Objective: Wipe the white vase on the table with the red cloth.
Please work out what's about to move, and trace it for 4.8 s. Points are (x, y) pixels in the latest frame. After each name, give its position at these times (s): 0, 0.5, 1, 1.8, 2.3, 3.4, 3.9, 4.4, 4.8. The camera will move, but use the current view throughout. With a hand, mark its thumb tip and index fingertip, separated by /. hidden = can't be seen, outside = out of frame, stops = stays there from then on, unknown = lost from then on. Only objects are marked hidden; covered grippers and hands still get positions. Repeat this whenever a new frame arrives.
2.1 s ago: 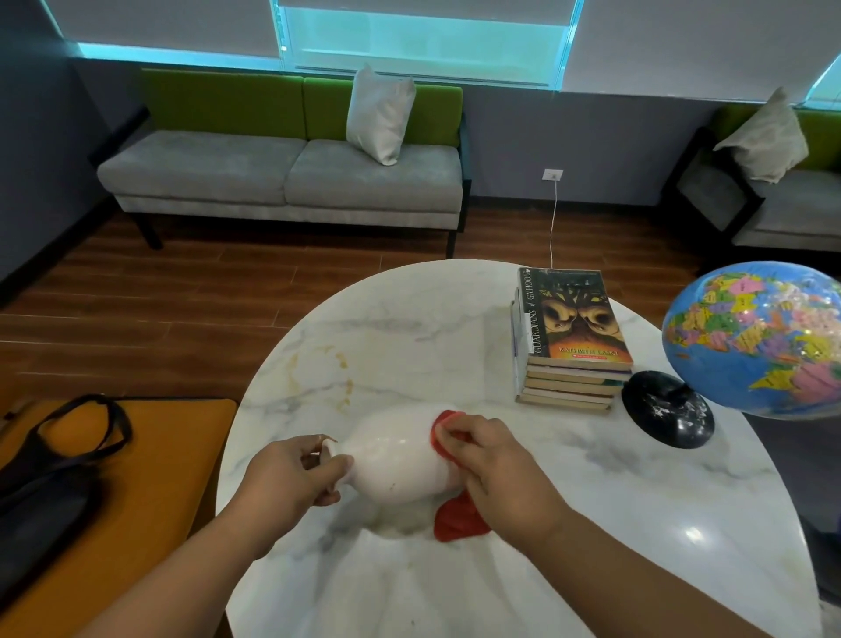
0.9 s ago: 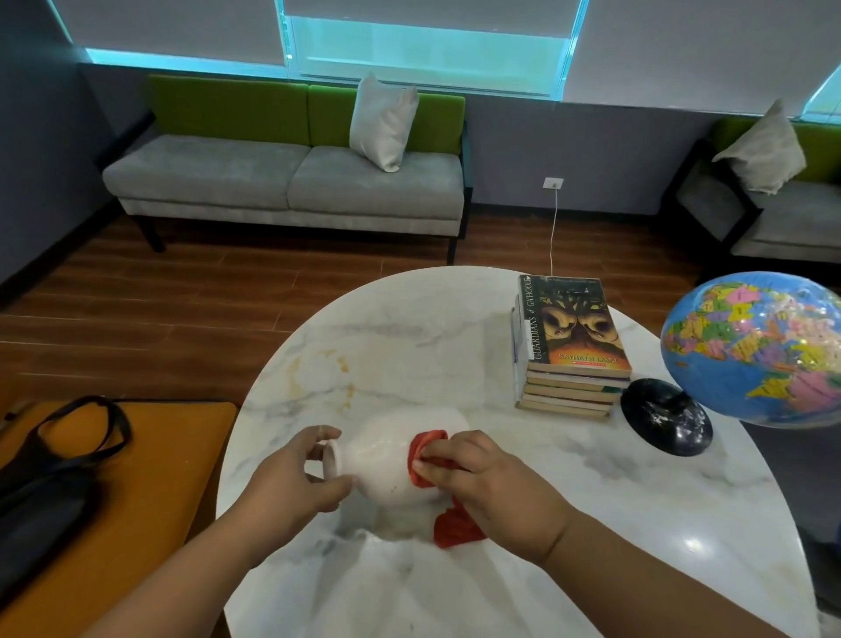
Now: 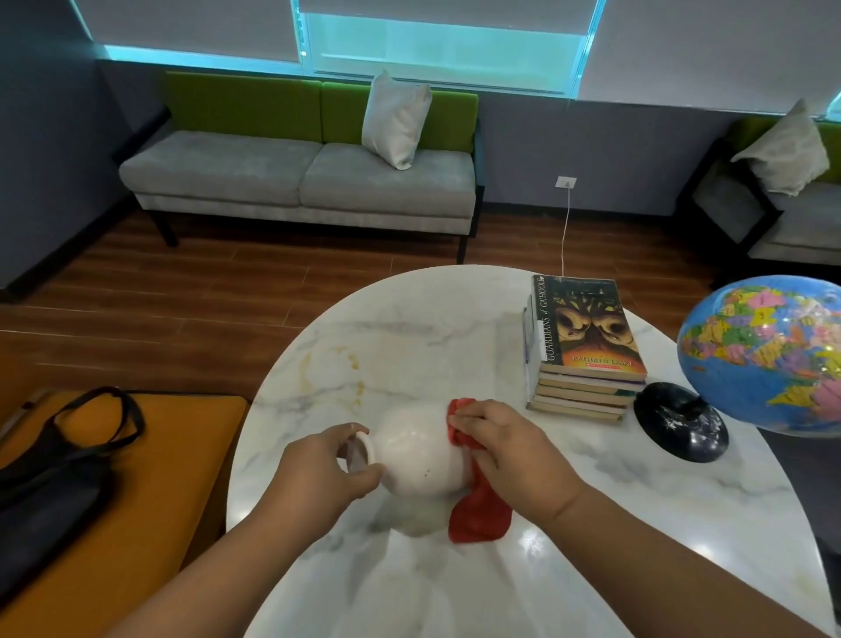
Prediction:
white ceramic vase: (414, 451) (412, 455) (397, 453) (412, 457) (412, 453) (415, 453) (418, 445) (441, 437) (441, 436)
red cloth: (477, 493) (473, 489) (450, 460) (464, 489) (476, 499) (457, 501) (442, 499) (433, 492) (421, 506)
left hand: (381, 464)/(369, 431) (389, 469)/(378, 431) (392, 462)/(381, 427) (392, 472)/(380, 434) (367, 468)/(350, 482) (375, 467)/(365, 493) (391, 495)/(368, 457) (403, 479)/(386, 446) (398, 483)/(385, 451)
right hand: (477, 448)/(452, 422) (450, 441)/(429, 427) (413, 476)/(399, 477) (450, 441)/(424, 428) (478, 449)/(457, 429) (454, 453)/(434, 429) (422, 467)/(397, 440) (400, 460)/(383, 439) (402, 462)/(380, 444)

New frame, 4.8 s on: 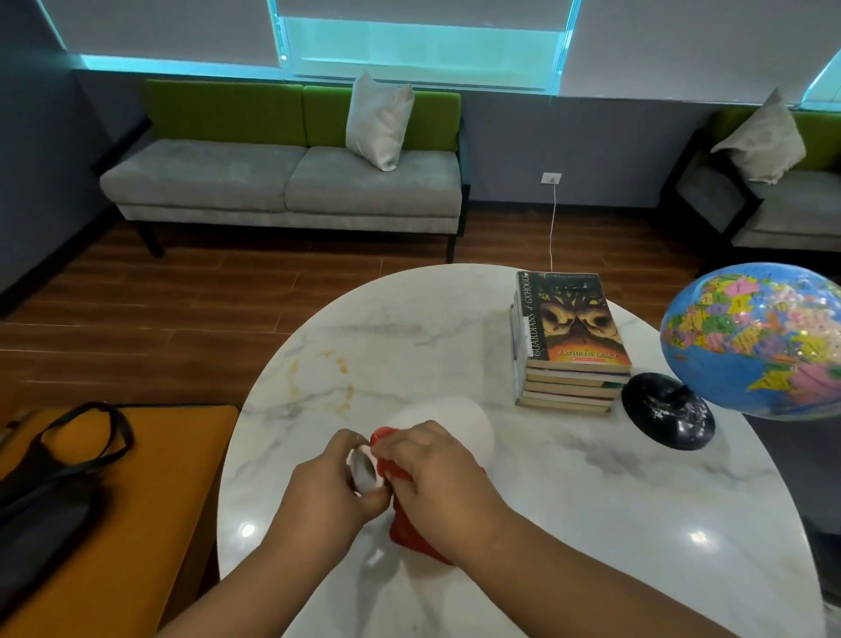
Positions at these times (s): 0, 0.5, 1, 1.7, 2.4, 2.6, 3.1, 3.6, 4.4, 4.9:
white ceramic vase: (428, 434) (411, 447) (417, 438) (413, 466) (406, 452) (411, 453) (410, 451) (405, 455) (401, 450) (400, 446)
red cloth: (410, 505) (454, 505) (437, 470) (465, 516) (460, 517) (466, 513) (457, 519) (459, 517) (455, 516) (435, 519)
left hand: (387, 483)/(373, 452) (384, 484)/(362, 457) (389, 493)/(368, 463) (375, 503)/(364, 461) (361, 468)/(345, 461) (358, 462)/(351, 483) (357, 451)/(355, 487) (346, 449)/(351, 490) (347, 450)/(358, 493) (339, 456)/(355, 495)
right hand: (390, 462)/(367, 445) (455, 460)/(439, 424) (409, 503)/(384, 462) (478, 450)/(454, 409) (463, 459)/(441, 420) (482, 446)/(458, 405) (457, 455)/(430, 410) (472, 457)/(446, 411) (457, 451)/(434, 408) (430, 487)/(401, 445)

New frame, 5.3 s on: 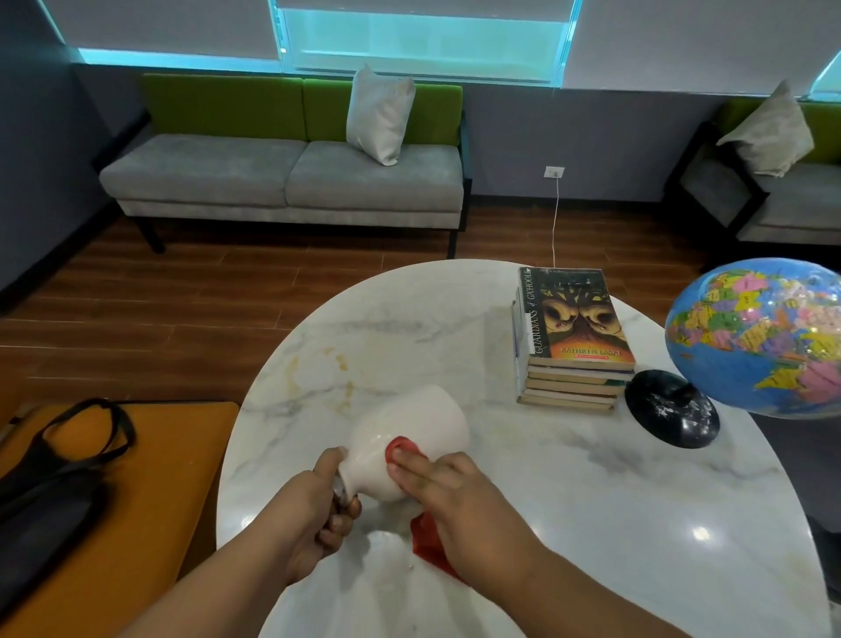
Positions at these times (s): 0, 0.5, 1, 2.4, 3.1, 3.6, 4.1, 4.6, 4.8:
white ceramic vase: (403, 442) (408, 443) (421, 436) (417, 444) (411, 441) (409, 456) (406, 444) stops
red cloth: (426, 521) (437, 518) (421, 517) (437, 518) (442, 515) (463, 511) (460, 513) (448, 513) (445, 513)
left hand: (342, 461)/(358, 490) (356, 447)/(366, 494) (361, 439)/(372, 484) (366, 436)/(373, 483) (381, 473)/(357, 454) (350, 449)/(354, 472) (352, 459)/(364, 497) (348, 471)/(352, 496) (347, 467)/(355, 493)
right hand: (427, 505)/(386, 461) (438, 469)/(405, 423) (414, 512)/(365, 461) (422, 478)/(388, 420) (438, 457)/(403, 415) (480, 454)/(444, 408) (477, 456)/(450, 409) (454, 462)/(423, 414) (450, 465)/(424, 410)

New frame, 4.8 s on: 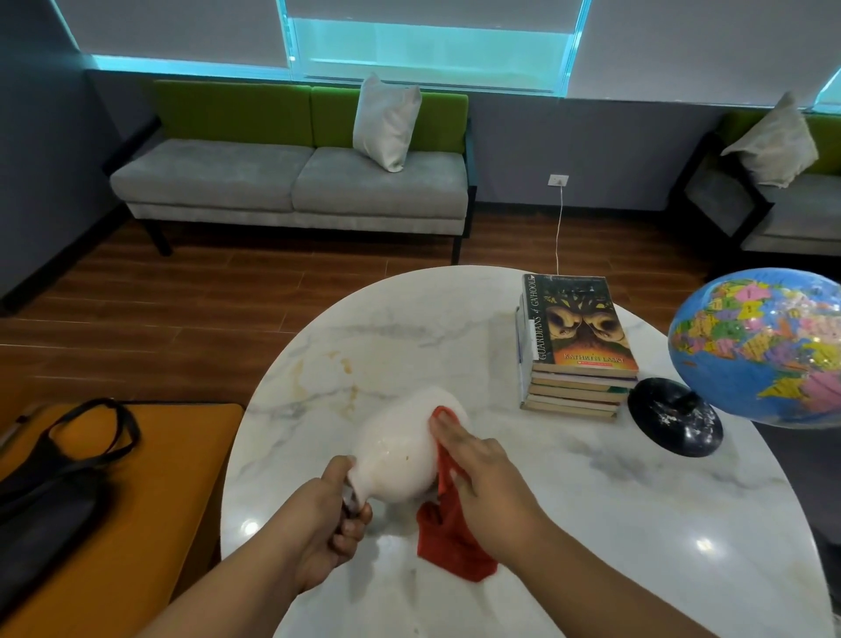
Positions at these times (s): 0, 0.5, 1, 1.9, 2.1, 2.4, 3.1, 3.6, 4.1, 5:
white ceramic vase: (403, 446) (401, 447) (402, 450) (405, 448) (407, 443) (411, 442) (420, 442) (433, 439) (414, 436) (409, 432)
red cloth: (448, 516) (452, 514) (448, 515) (441, 513) (419, 505) (419, 508) (442, 514) (430, 522) (422, 527) (421, 511)
left hand: (352, 469)/(359, 494) (354, 469)/(359, 498) (355, 481)/(370, 509) (363, 477)/(371, 506) (363, 474)/(369, 501) (367, 473)/(371, 499) (382, 475)/(394, 504) (391, 474)/(407, 509) (375, 469)/(399, 494) (368, 478)/(383, 491)
right hand: (453, 469)/(428, 413) (464, 470)/(443, 411) (469, 482)/(456, 415) (453, 468)/(437, 426) (422, 503)/(398, 441) (426, 502)/(393, 456) (445, 486)/(414, 457) (421, 505)/(393, 472) (409, 529)/(387, 520) (413, 500)/(395, 461)

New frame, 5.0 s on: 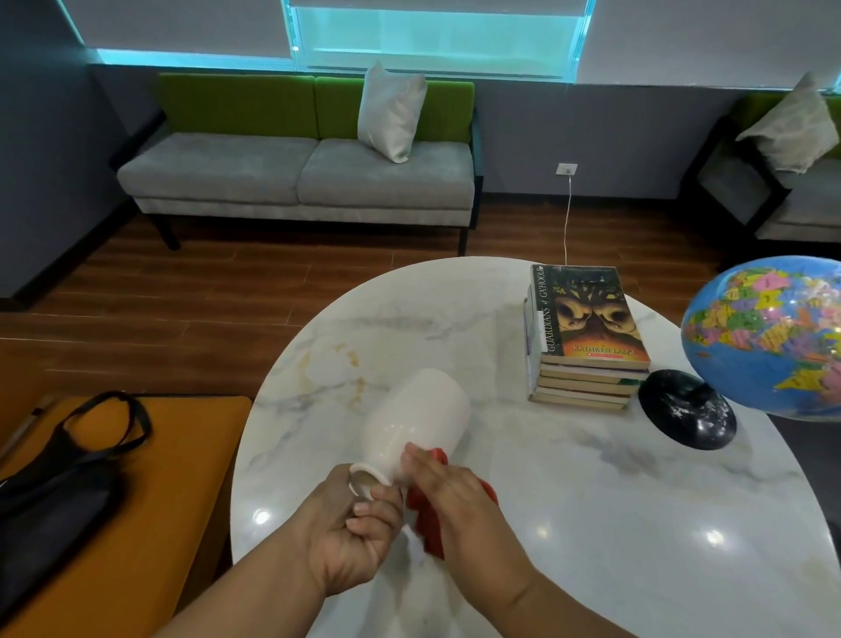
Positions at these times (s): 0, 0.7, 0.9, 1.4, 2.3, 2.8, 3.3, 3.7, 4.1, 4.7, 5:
white ceramic vase: (415, 426) (418, 428) (415, 439) (414, 460) (423, 450) (418, 464) (412, 472) (416, 466) (416, 466) (418, 455) (417, 453)
red cloth: (428, 505) (426, 473) (434, 491) (445, 497) (454, 501) (457, 494) (446, 499) (457, 504) (450, 491) (450, 495) (449, 480)
left hand: (375, 472)/(390, 485) (384, 475)/(392, 492) (387, 473)/(397, 493) (401, 464)/(410, 508) (415, 475)/(377, 469) (421, 508)/(399, 469) (414, 520)/(388, 481) (415, 515)/(400, 475) (399, 485)/(374, 489) (388, 463)/(380, 491) (394, 476)/(404, 503)
right hand: (420, 494)/(402, 456) (406, 466)/(387, 448) (417, 453)/(390, 418) (410, 422)/(392, 406) (473, 400)/(459, 378) (427, 411)/(412, 400) (430, 458)/(411, 432) (433, 409)/(428, 416) (449, 441)/(431, 410) (456, 413)/(442, 400) (440, 442)/(423, 415)

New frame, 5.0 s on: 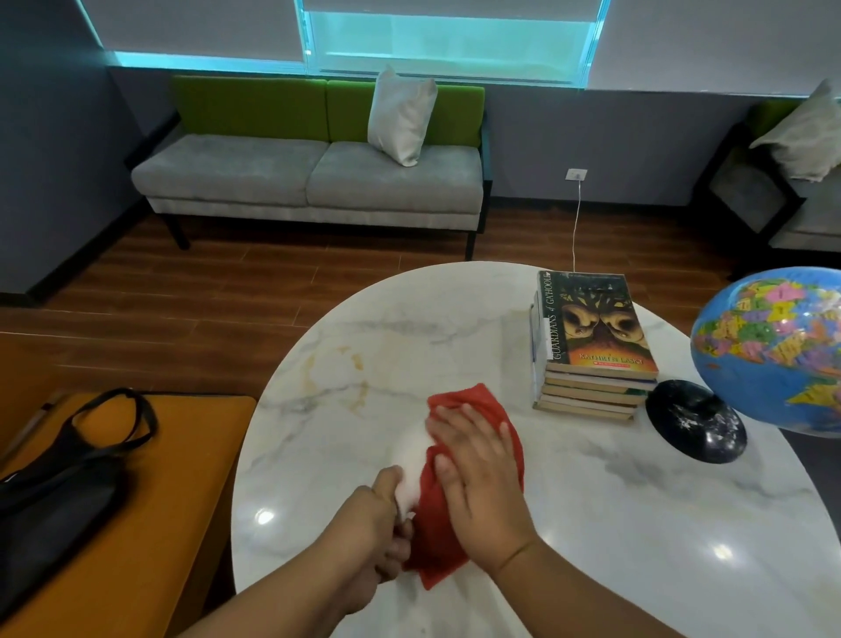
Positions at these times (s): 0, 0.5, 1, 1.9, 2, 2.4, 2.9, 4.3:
white ceramic vase: (419, 458) (434, 433) (422, 424) (397, 436) (393, 435) (409, 445) (407, 444) (390, 452)
red cloth: (451, 487) (446, 499) (441, 520) (456, 496) (428, 478) (438, 515) (513, 444) (419, 473)
left hand: (395, 480)/(404, 508) (403, 470)/(408, 504) (418, 464)/(430, 507) (359, 447)/(388, 475) (365, 448)/(386, 479) (379, 447)/(393, 509) (387, 446)/(360, 419) (382, 474)/(360, 422)
right hand: (442, 448)/(425, 420) (436, 449)/(488, 417) (442, 454)/(453, 434) (469, 441)/(470, 411) (406, 449)/(400, 406) (438, 451)/(412, 470) (522, 400)/(491, 393) (404, 361)/(388, 390)

